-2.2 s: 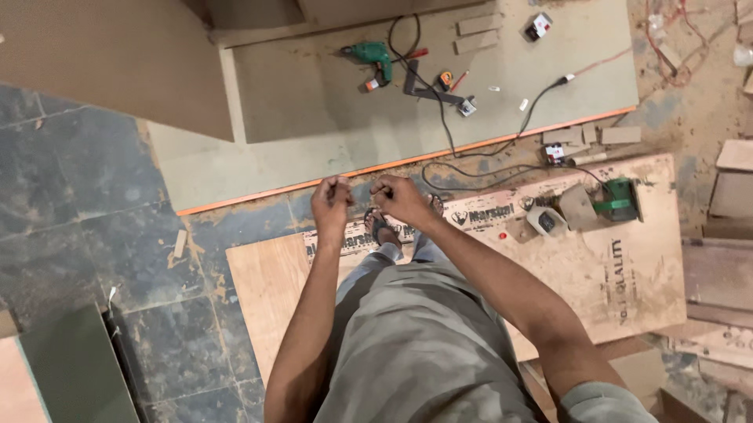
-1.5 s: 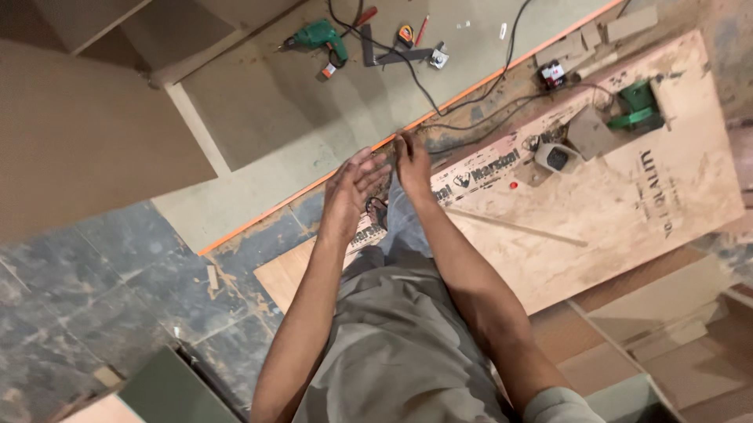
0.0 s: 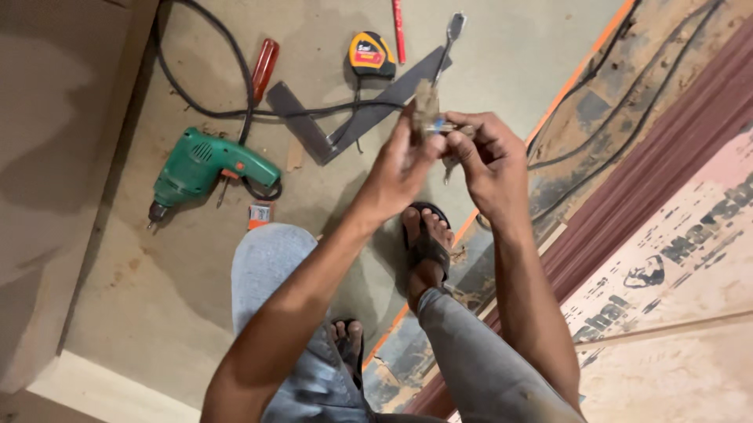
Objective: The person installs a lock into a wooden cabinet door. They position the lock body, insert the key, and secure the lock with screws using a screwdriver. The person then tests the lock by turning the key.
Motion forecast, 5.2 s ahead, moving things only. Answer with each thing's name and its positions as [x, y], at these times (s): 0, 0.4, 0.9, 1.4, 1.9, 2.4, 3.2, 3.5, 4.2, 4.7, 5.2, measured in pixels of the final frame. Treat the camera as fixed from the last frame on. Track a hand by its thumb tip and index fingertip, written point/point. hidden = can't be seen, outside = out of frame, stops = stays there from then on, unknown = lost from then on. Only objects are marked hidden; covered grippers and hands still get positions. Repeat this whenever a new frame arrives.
square metal lock body with cylinder: [425, 113] [420, 115] [420, 128] [410, 128] [407, 126] [406, 125] [401, 115] [371, 114] [401, 134] [385, 164] [414, 205]
small bunch of silver keys: [456, 141] [445, 140] [445, 154] [440, 155] [444, 153] [451, 151] [437, 142] [446, 144] [442, 143] [438, 143] [460, 181]
chrome lock collar ring: [439, 125] [425, 129] [423, 137] [415, 137] [412, 134] [410, 134] [404, 126] [378, 121] [406, 145] [441, 132] [427, 126]
blue protective film: [439, 122] [426, 128] [423, 135] [415, 135] [413, 133] [409, 132] [404, 124] [378, 118] [406, 142] [440, 131] [425, 124]
left hand: [438, 142]/[429, 103] [422, 138]/[420, 102] [421, 144]/[420, 109] [412, 140]/[414, 106] [409, 138]/[410, 100] [406, 150]/[408, 98] [394, 126]/[393, 91] [370, 112]/[375, 88] [396, 138]/[402, 109] [381, 147]/[381, 142] [403, 137]/[399, 121]
right hand: [453, 135]/[452, 123] [439, 146]/[450, 151] [438, 148]/[437, 171] [435, 154]/[442, 160] [429, 154]/[435, 153] [419, 155]/[432, 128] [418, 144]/[430, 142] [435, 143]/[446, 146] [399, 155]/[410, 132] [432, 142]/[445, 121] [438, 125]/[433, 113]

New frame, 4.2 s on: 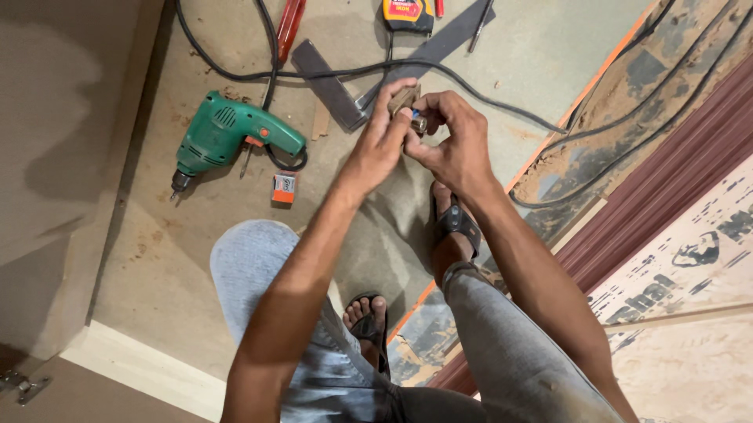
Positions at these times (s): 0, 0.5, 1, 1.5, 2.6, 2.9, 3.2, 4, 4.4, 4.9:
square metal lock body with cylinder: [405, 106] [394, 140] [423, 184] stops
small bunch of silver keys: [448, 115] [441, 113] [486, 162] stops
chrome lock collar ring: [416, 120] [453, 105] [438, 98] [436, 87] [445, 98] [441, 103] [440, 100] [444, 115] [444, 116] [427, 81]
blue protective film: [416, 116] [452, 104] [440, 98] [443, 89] [451, 101] [448, 103] [448, 99] [450, 110] [451, 114] [432, 80]
left hand: [406, 112]/[413, 81] [394, 123]/[396, 119] [412, 111]/[409, 93] [431, 92]/[425, 85] [436, 107]/[443, 83] [438, 107]/[448, 83] [435, 102]/[448, 82] [438, 107]/[449, 93] [439, 112]/[455, 99] [421, 87]/[434, 59]
right hand: [409, 130]/[420, 105] [443, 115]/[457, 92] [450, 97]/[446, 84] [443, 91]/[442, 84] [452, 97]/[459, 88] [451, 100]/[460, 91] [450, 98]/[458, 91] [454, 108]/[460, 94] [469, 97]/[469, 104] [462, 132]/[463, 139]

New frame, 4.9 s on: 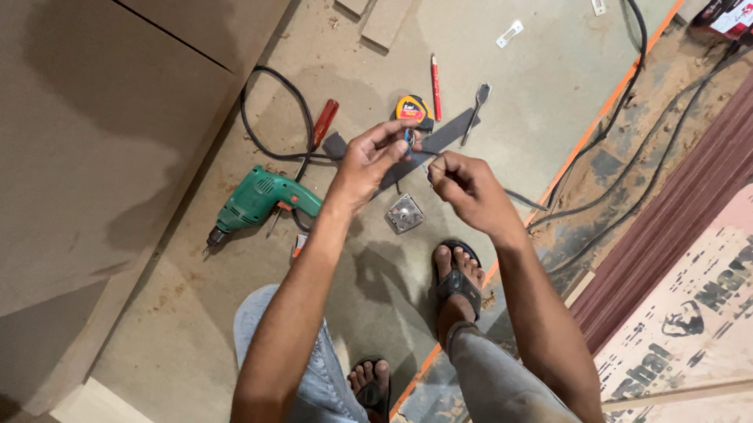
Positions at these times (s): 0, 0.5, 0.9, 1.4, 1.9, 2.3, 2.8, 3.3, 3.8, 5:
square metal lock body with cylinder: [404, 214] [404, 214] [404, 214] [404, 214] [404, 214] [404, 214] [409, 201] [392, 181] [390, 181] outside
chrome lock collar ring: [409, 140] [413, 151] [421, 162] [419, 149] [430, 152] [446, 145] [454, 157] [440, 196] [455, 167] outside
blue protective film: [408, 137] [415, 150] [496, 125] [624, 87] [624, 87] [624, 87] [624, 87] [624, 87] [624, 87] hidden
left hand: [405, 144]/[414, 124] [415, 158]/[422, 138] [422, 168]/[430, 153] [409, 151]/[421, 138] [422, 163]/[423, 161] [401, 162]/[396, 167] [417, 222]/[406, 184] [414, 201]/[398, 167] [419, 192]/[407, 156] outside
right hand: [441, 176]/[442, 182] [428, 163]/[431, 160] [443, 145]/[443, 153] [461, 145]/[466, 107] [436, 148]/[441, 151] [449, 140]/[448, 136] [460, 154]/[460, 154] [449, 192]/[449, 189] [457, 166]/[457, 166] outside

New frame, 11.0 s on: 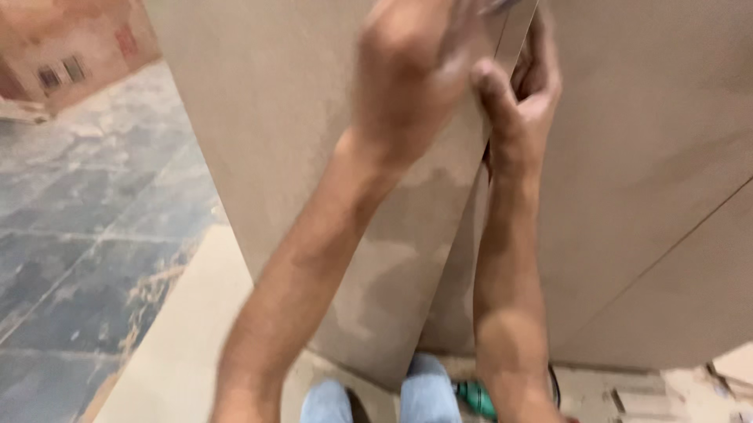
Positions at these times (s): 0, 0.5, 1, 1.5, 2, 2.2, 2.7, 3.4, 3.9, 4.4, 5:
square metal lock body with cylinder: hidden [420, 88] [417, 74] [416, 79] [418, 78] [422, 81] [421, 91] [426, 83] [435, 85] [434, 87] [433, 79]
chrome lock collar ring: hidden [420, 83] [419, 70] [417, 77] [418, 76] [422, 79] [420, 86] [427, 82] [435, 84] [435, 85] [431, 77]
MDF cabinet door with lock hole: [324, 141] [303, 76] [311, 58] [314, 70] [303, 76] [304, 80] [302, 85] [305, 90] [308, 96] stops
left hand: [435, 2]/outside [410, 70]/[408, 50] [414, 81]/[412, 48] [422, 97]/[413, 52] [433, 101]/[417, 55] [436, 103]/[418, 58] [444, 107]/[412, 70] [445, 101]/[424, 62] [445, 104]/[431, 61] [445, 100]/[431, 61] [445, 91]/[423, 53]
right hand: [484, 74]/[518, 5] [454, 81]/[464, 41] [456, 80]/[461, 49] [467, 93]/[448, 65] [474, 97]/[444, 68] [476, 99]/[446, 71] [475, 107]/[448, 90] [480, 105]/[453, 78] [486, 104]/[471, 91] [482, 107]/[464, 89] [483, 97]/[475, 96]

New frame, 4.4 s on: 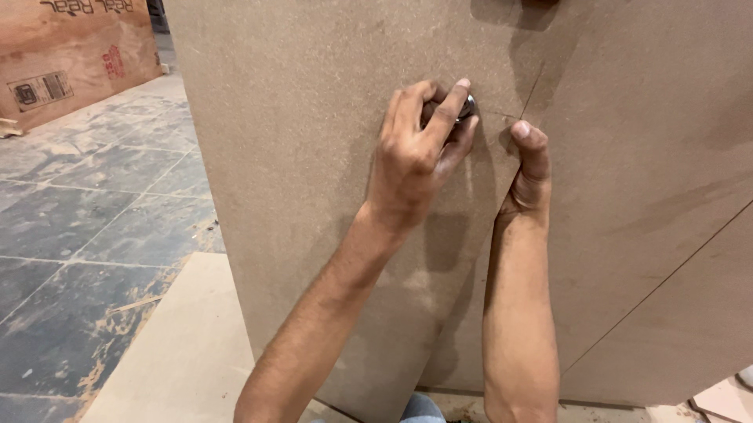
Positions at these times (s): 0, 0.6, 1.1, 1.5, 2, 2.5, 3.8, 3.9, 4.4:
square metal lock body with cylinder: [465, 107] [463, 98] [465, 96] [470, 104] [461, 95] [463, 91] [460, 93] [459, 91] [459, 84]
chrome lock collar ring: [467, 106] [464, 98] [467, 96] [473, 103] [463, 93] [466, 90] [461, 93] [461, 93] [462, 87]
left hand: [475, 121]/[465, 82] [477, 112]/[459, 74] [474, 115]/[463, 75] [472, 118]/[478, 85] [471, 114]/[454, 78] [461, 109]/[459, 78] [447, 108]/[443, 78] [441, 105]/[435, 78] [437, 113]/[447, 83]
right hand: [515, 131]/[494, 109] [514, 119]/[503, 116] [519, 124]/[495, 97] [516, 128]/[499, 104] [529, 130]/[494, 95] [563, 102]/[511, 78] [540, 86]/[505, 65] [540, 86]/[507, 65] [524, 85]/[506, 59]

